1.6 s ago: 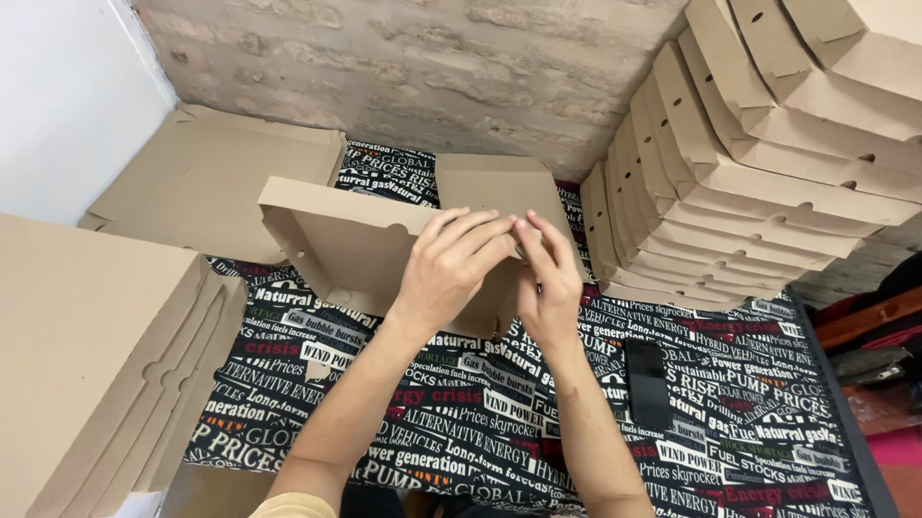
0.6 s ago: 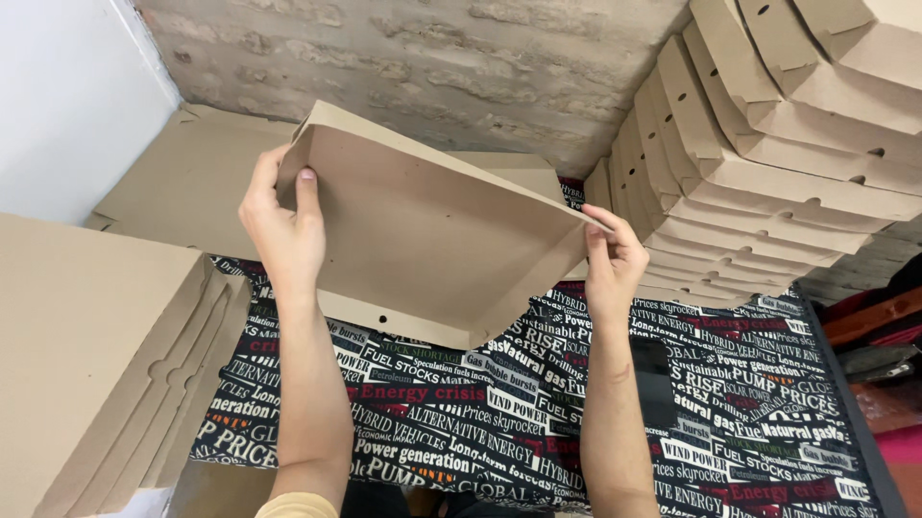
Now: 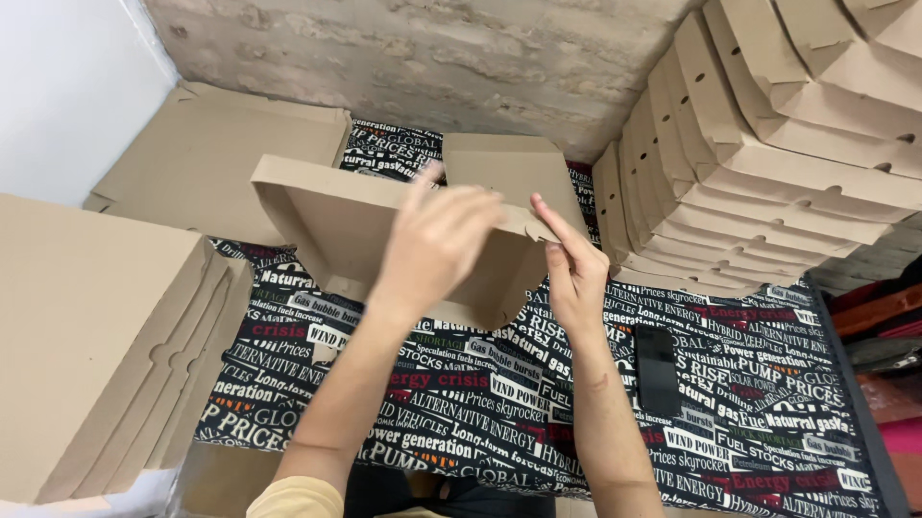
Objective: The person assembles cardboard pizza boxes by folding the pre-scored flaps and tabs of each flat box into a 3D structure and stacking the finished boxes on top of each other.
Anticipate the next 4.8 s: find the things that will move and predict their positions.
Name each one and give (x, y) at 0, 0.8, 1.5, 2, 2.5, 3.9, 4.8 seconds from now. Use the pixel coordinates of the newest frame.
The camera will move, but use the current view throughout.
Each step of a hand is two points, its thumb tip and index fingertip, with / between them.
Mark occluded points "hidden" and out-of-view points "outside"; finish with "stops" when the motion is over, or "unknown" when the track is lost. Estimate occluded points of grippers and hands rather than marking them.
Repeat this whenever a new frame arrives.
brown cardboard pizza box half: (396, 242) (412, 244) (420, 212) (357, 229) (384, 285) hidden (467, 359)
brown cardboard pizza box half: (507, 180) (507, 180) (507, 180) (528, 207) (603, 203) (418, 452) (446, 387)
left hand: (477, 215)/(507, 203) (411, 209)/(435, 184) (330, 209)/(313, 184) (254, 251)/(234, 235) (290, 312)/(272, 275) (384, 305)/(382, 272) (403, 346)/(385, 294)
right hand: (555, 235)/(538, 204) (541, 251)/(561, 184) (516, 244)/(519, 227) (515, 253)/(513, 251) (590, 195)/(591, 189) (582, 388)/(590, 368) (560, 352)/(570, 330)

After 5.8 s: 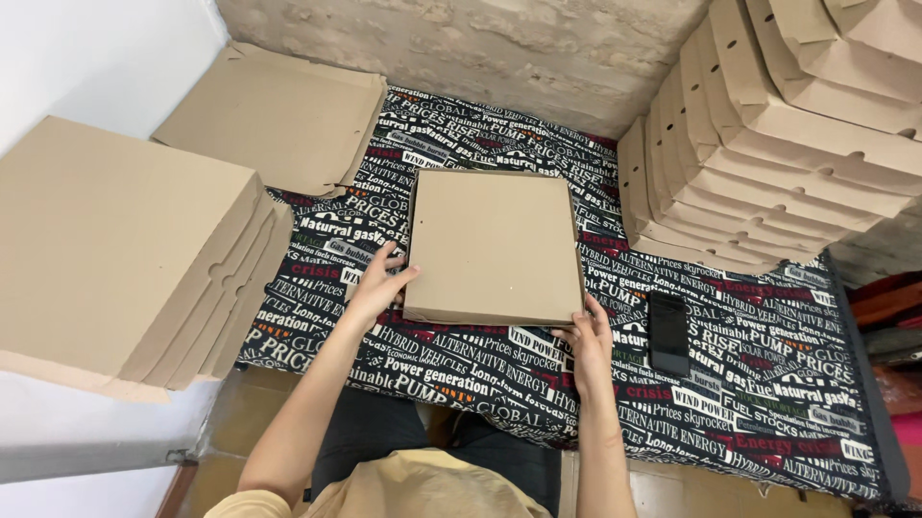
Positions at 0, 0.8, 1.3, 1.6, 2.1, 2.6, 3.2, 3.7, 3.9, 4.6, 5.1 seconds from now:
brown cardboard pizza box half: (490, 252) (488, 214) (477, 215) (444, 153) (447, 218) (141, 209) (54, 250) (128, 231) stops
brown cardboard pizza box half: (493, 245) (496, 201) (485, 203) (485, 160) (451, 231) hidden hidden hidden hidden hidden hidden
brown cardboard pizza box half: (277, 118) (277, 118) (277, 118) (277, 118) (277, 118) (277, 118) (277, 118) (277, 118) (277, 118) (281, 117) (325, 104)
left hand: (419, 268)/(391, 245) (436, 211)/(424, 192) (410, 191)/(402, 188) (475, 262)/(428, 198) (415, 228)/(436, 211) (112, 266)/(104, 245) (132, 345)/(56, 322) (124, 334)/(70, 331) (312, 257)/(310, 251) (335, 172)/(329, 169) (369, 117)/(373, 125)
right hand: (578, 316)/(586, 299) (580, 306)/(581, 286) (581, 289)/(571, 269) (512, 307)/(516, 271) (463, 342)/(454, 321) (451, 337)/(443, 312) (453, 350)/(444, 334) (454, 358)/(444, 340) (458, 358)/(449, 343) (456, 356)/(446, 341) (467, 351)/(458, 334)

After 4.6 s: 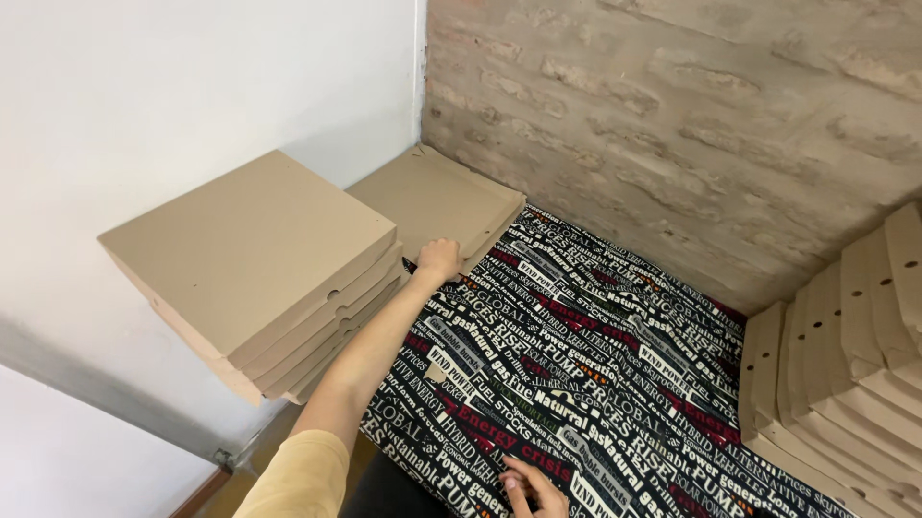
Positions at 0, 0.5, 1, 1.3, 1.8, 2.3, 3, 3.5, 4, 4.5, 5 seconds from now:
brown cardboard pizza box half: (435, 207) (474, 210) (597, 291) (579, 301) (559, 298) (553, 302) (607, 278) (609, 314) (575, 306) (629, 273) (587, 323)
left hand: (458, 261)/(454, 257) (506, 228)/(506, 235) (647, 310)/(642, 310) (622, 300)/(656, 292) (631, 290)/(646, 295) (626, 298)/(650, 299) (512, 214)/(519, 210) (512, 237)/(519, 210) (533, 273)/(553, 256) (513, 225)/(521, 224) (540, 261)/(557, 254)
right hand: (508, 478)/(503, 457) (522, 478)/(518, 455) (664, 333)/(661, 304) (689, 353)/(685, 325) (693, 340)/(689, 306) (675, 357)/(694, 305) (747, 348)/(761, 333) (739, 345)/(749, 329) (673, 364)/(702, 309) (796, 364)/(804, 339) (730, 349)/(718, 335)

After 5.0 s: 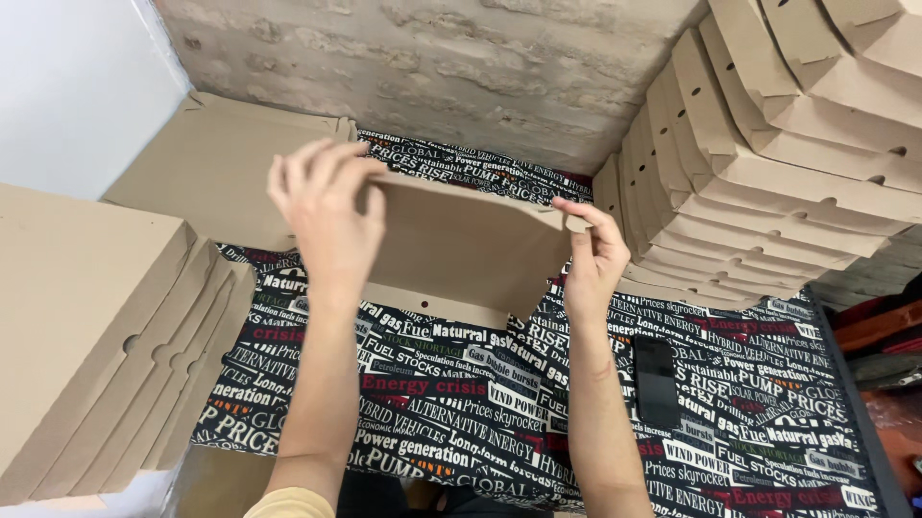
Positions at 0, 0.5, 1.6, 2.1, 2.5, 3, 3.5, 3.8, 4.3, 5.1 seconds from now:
brown cardboard pizza box half: (439, 248) (402, 253) (405, 242) (484, 217) (492, 229) (499, 224) stops
brown cardboard pizza box half: (223, 165) (223, 165) (223, 165) (223, 165) (222, 182) (271, 179) (414, 310) (454, 322) (427, 284) (346, 288)
left hand: (371, 193)/(384, 179) (441, 215)/(467, 205) (291, 250)/(288, 241) (302, 226)/(289, 223) (282, 216)/(281, 216) (313, 164)/(320, 172) (442, 231)/(440, 244) (440, 225)/(450, 209) (456, 197)/(464, 191) (472, 230)/(494, 222)
right hand: (578, 218)/(565, 209) (527, 246)/(526, 192) (428, 306)/(426, 287) (506, 276)/(500, 267) (474, 272)/(477, 257) (423, 300)/(418, 269) (449, 279)/(459, 233) (493, 255)/(485, 230) (543, 239)/(533, 219) (518, 256)/(509, 215)

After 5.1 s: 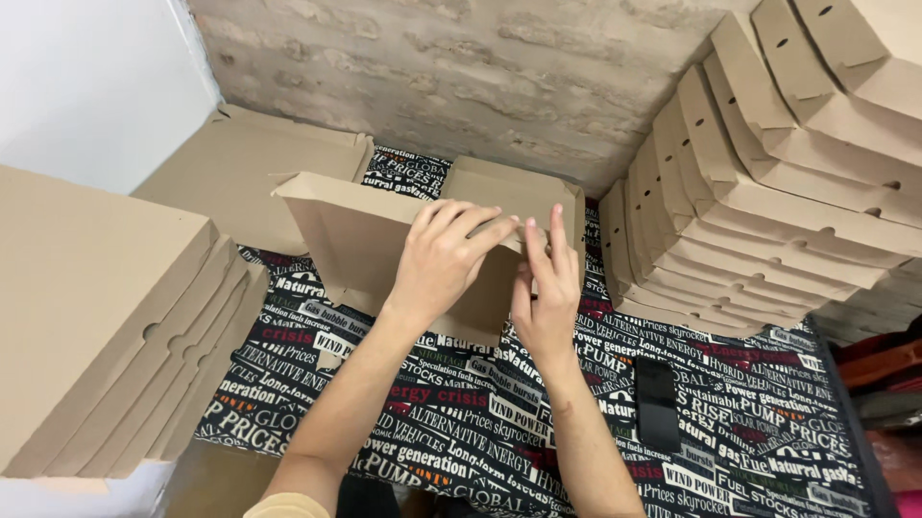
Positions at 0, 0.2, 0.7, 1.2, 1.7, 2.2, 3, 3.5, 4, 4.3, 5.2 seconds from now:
brown cardboard pizza box half: (403, 259) (402, 255) (440, 221) (476, 201) (463, 244) (469, 263) (429, 266) (427, 262) (463, 231) (461, 258) (456, 245)
left hand: (493, 237)/(514, 230) (468, 235)/(489, 222) (352, 185)/(382, 166) (351, 178)/(323, 142) (393, 211)/(399, 193) (372, 192)/(367, 168) (469, 238)/(482, 236) (451, 229)/(471, 220) (338, 194)/(347, 169) (331, 212)/(354, 183) (367, 228)/(363, 215)
right hand: (533, 264)/(527, 225) (543, 268)/(543, 220) (578, 261)/(582, 223) (579, 252)/(575, 244) (575, 249)/(569, 230) (584, 239)/(607, 222) (544, 277)/(544, 216) (550, 276)/(585, 208) (597, 242)/(601, 221) (598, 239)/(585, 222) (597, 244)/(581, 219)

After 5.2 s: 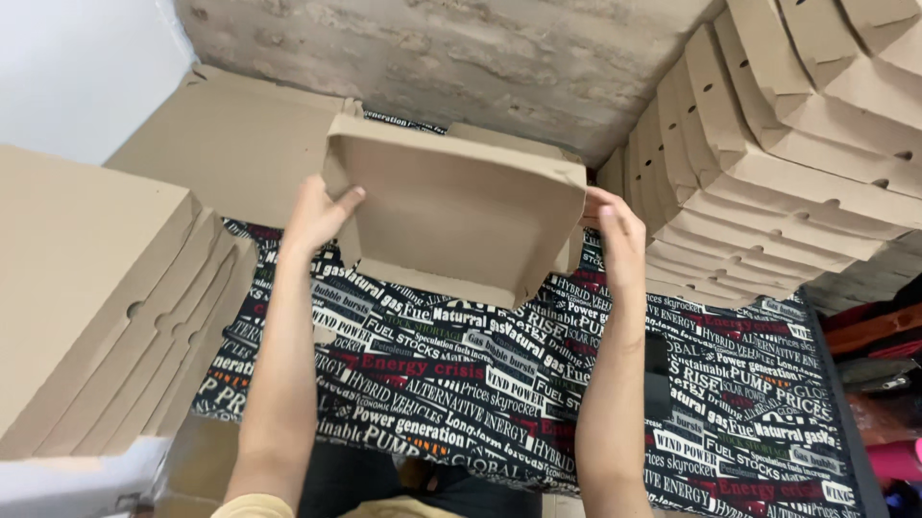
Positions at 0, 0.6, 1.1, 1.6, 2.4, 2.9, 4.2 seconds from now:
brown cardboard pizza box half: (511, 148) (520, 180) (533, 190) (484, 293) (484, 293) (484, 293) (433, 239)
brown cardboard pizza box half: (454, 213) (362, 205) (337, 198) (515, 145) (503, 230) (507, 230) (457, 194)
left hand: (359, 195)/(355, 182) (256, 235)/(250, 214) (234, 259)/(224, 250) (369, 154)/(344, 150) (423, 275)/(410, 195) (434, 244)/(428, 212) (373, 223)/(355, 199)
right hand: (599, 212)/(583, 186) (541, 233)/(545, 225) (550, 242)/(552, 232) (691, 219)/(653, 186) (612, 303)/(615, 275) (571, 312)/(584, 287) (499, 325)/(521, 288)

